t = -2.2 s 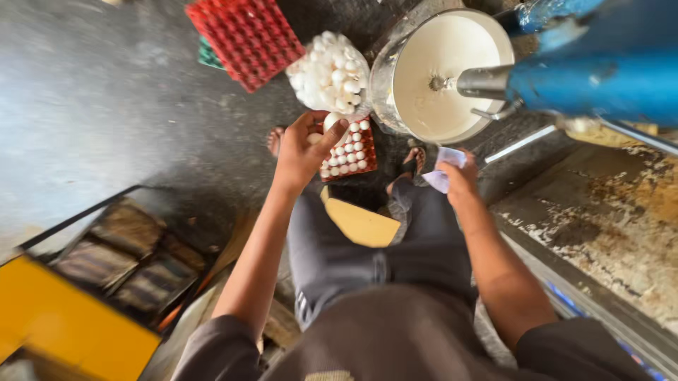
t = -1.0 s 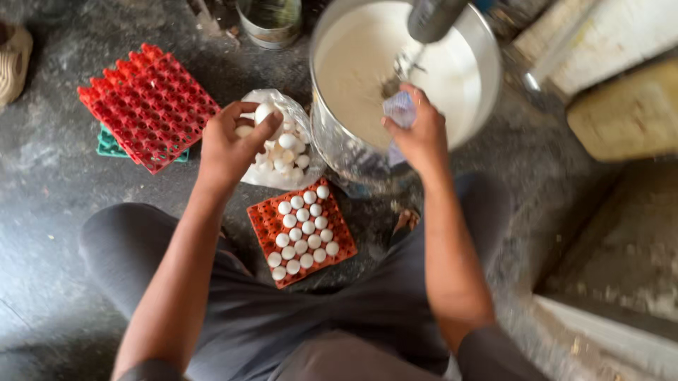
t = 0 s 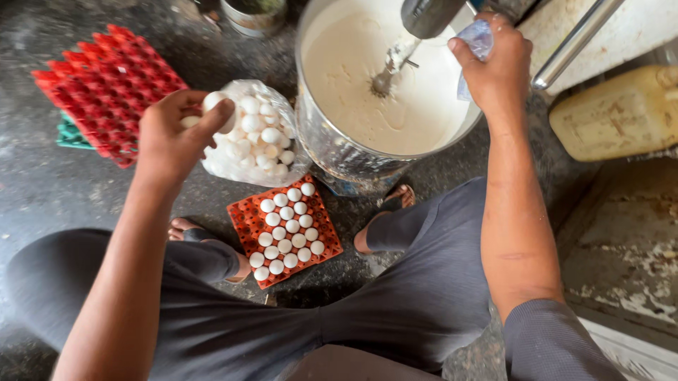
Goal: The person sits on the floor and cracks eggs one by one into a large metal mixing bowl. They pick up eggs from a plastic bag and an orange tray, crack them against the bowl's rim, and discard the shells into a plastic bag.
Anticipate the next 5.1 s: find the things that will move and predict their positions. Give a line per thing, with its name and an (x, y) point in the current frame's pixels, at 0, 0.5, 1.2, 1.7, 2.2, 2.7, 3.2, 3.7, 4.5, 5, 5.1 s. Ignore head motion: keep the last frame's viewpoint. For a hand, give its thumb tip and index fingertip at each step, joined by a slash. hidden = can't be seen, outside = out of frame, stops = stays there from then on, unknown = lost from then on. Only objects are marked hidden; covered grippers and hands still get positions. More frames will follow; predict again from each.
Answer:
small clear plastic pouch with purple print: (472, 48) (465, 100) (459, 94) (375, 66) (374, 70) (396, 57) (394, 60) (391, 58) (391, 75) (387, 71) (385, 74)
white egg: (218, 109) (243, 105) (246, 97) (240, 118) (229, 118) (239, 118) (245, 114) (247, 109) (244, 104) (228, 99) (220, 100)
white egg: (191, 123) (218, 114) (220, 106) (212, 128) (202, 130) (213, 129) (220, 124) (222, 119) (220, 115) (214, 129) (207, 130)
left hand: (229, 106)/(218, 105) (254, 103)/(239, 106) (257, 95)/(242, 93) (250, 119)/(233, 110) (240, 118)/(222, 110) (251, 120)/(233, 113) (256, 115)/(238, 108) (258, 111)/(240, 106) (249, 96)/(252, 109) (219, 86)/(236, 98) (211, 87)/(230, 89)
right hand: (457, 46)/(479, 22) (447, 101)/(467, 82) (438, 97)/(458, 87) (358, 69)/(377, 52) (359, 71)/(380, 61) (383, 56)/(400, 46) (380, 56)/(396, 55) (380, 53)/(394, 53) (371, 70)/(386, 65) (369, 79)/(389, 55) (364, 78)/(386, 58)

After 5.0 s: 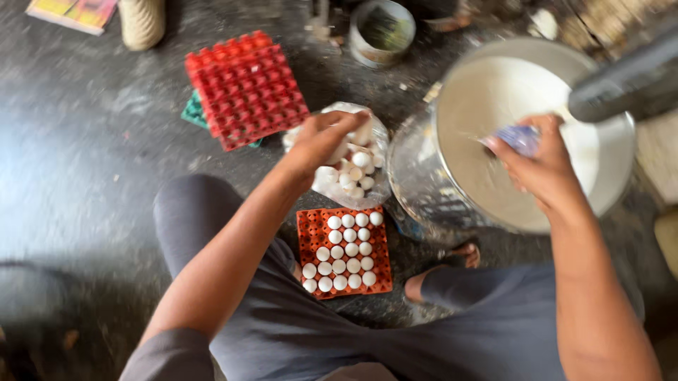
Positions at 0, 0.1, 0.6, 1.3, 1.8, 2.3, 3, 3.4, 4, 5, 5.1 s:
small clear plastic pouch with purple print: (516, 140) (512, 143) (530, 150) (634, 172) (575, 167) (546, 158) (577, 160) (569, 169) (589, 176) (498, 135) (449, 118)
white egg: (358, 128) (353, 129) (349, 143) (355, 143) (354, 162) (334, 178) (339, 169) (344, 172) (349, 175) (338, 140) (342, 147)
white egg: (335, 151) (332, 152) (325, 167) (330, 167) (327, 187) (311, 205) (311, 177) (316, 179) (322, 180) hidden hidden
left hand: (358, 116)/(362, 128) (353, 117)/(363, 120) (353, 130)/(350, 144) (360, 129)/(356, 144) (357, 151)/(351, 165) (341, 170)/(335, 168) (348, 166)/(341, 164) (352, 168)/(345, 168) (359, 171)/(348, 169) (333, 127)/(327, 130) unknown
right hand: (494, 143)/(522, 125) (490, 140)/(521, 128) (516, 150)/(537, 157) (619, 174)/(630, 174) (562, 164)/(567, 167) (569, 148)/(577, 147) (536, 148)/(568, 156) (527, 165)/(552, 163) (562, 171)/(570, 164) (459, 148)/(461, 143) (414, 140)/(412, 129)

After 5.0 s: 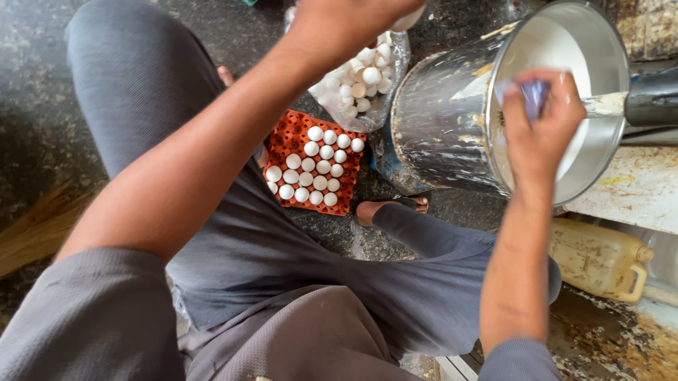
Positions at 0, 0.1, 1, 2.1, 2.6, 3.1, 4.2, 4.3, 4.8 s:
small clear plastic pouch with purple print: (527, 97) (497, 58) (358, 46) stops
white egg: (408, 16) (408, 28) (405, 121) (518, 139) (528, 141) (528, 138) (528, 137) (521, 133) (507, 119)
white egg: hidden hidden (360, 114) (295, 152) hidden hidden hidden hidden hidden
right hand: (510, 90)/(519, 85) (478, 59)/(489, 44) (412, 137)/(413, 104) (519, 145)/(527, 127) (515, 139)/(538, 120) (512, 138)/(533, 118) (511, 137)/(533, 118) (516, 135)/(530, 117) (484, 123)/(495, 103)

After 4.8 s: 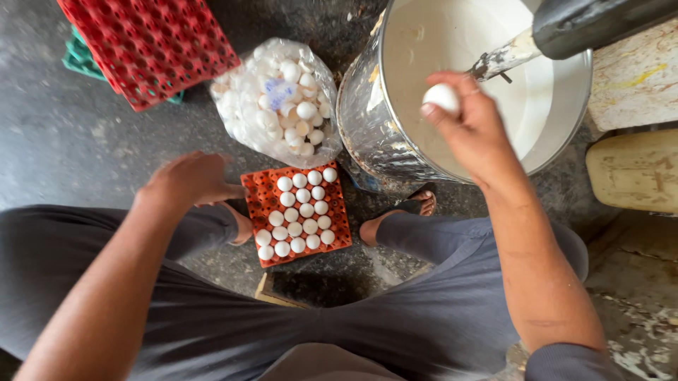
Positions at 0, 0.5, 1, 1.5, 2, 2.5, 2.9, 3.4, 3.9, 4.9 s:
white egg: (441, 102) (416, 118) (465, 108) (468, 123) (455, 125) (440, 126) (328, 121) hidden hidden hidden
white egg: hidden hidden hidden (285, 232) hidden hidden hidden (296, 175) (336, 167) (462, 103)
left hand: (244, 196)/(227, 177) (254, 184)/(235, 159) (260, 180)/(241, 156) (330, 233)/(328, 204) (282, 202)/(269, 175) (278, 206)/(268, 173) (279, 197)/(267, 170) (293, 132)/(309, 131) (250, 109)/(253, 96) (292, 176)/(268, 119)
right hand: (418, 118)/(421, 91) (409, 113)/(408, 89) (460, 89)/(453, 90) (462, 104)/(458, 109) (528, 82)/(534, 77) (447, 104)/(428, 103) (346, 131)/(353, 106) (349, 133)/(339, 129) (336, 150)/(324, 145) (448, 89)/(449, 86)

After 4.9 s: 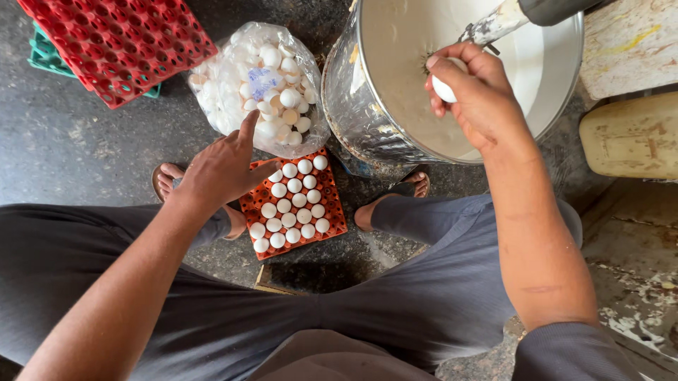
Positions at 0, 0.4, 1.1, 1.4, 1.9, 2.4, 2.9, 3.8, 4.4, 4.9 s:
white egg: (449, 79) (467, 68) (442, 46) (283, 74) hidden hidden hidden hidden hidden hidden
left hand: (277, 169)/(248, 109) (284, 173)/(259, 113) (283, 172)/(269, 125) (280, 175)/(263, 146) (277, 178)/(262, 156) (268, 168)/(252, 144) outside (262, 141)/(234, 105) (253, 170)/(237, 145) (255, 158)/(238, 131)
right hand: (433, 65)/(434, 63) (451, 53)/(456, 34) (406, 35)/(414, 11) (302, 72)/(316, 23) (316, 137)/(321, 151) (302, 142)/(306, 148) (315, 146)/(319, 150) (306, 159)/(312, 164) (302, 121)/(303, 135) (300, 118)/(302, 122)

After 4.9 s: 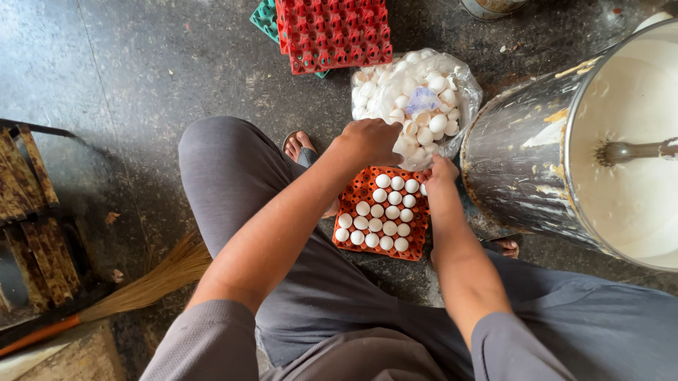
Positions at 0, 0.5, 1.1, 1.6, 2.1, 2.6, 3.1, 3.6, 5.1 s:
white egg: (409, 201) (409, 201) (409, 201) (409, 201) (409, 201) (410, 202) (421, 203) (548, 171) (669, 119)
clear plastic bag of eggshells: (415, 108) (420, 90) (415, 97) (420, 113) stops
left hand: (399, 162)/(393, 135) (397, 166)/(391, 138) (396, 169)/(391, 143) (384, 154)/(370, 130) (374, 192)/(364, 177) (366, 219)/(367, 204) (393, 203)/(378, 200) (395, 210)/(378, 206) (431, 180)/(421, 168)
right hand: (434, 145)/(433, 149) (459, 136)/(455, 140) (391, 123)/(412, 102) (417, 136)/(431, 117) (427, 187)/(432, 182) (400, 195)/(412, 185) (418, 193)/(420, 179) (526, 180)/(534, 159) (650, 107)/(643, 100)

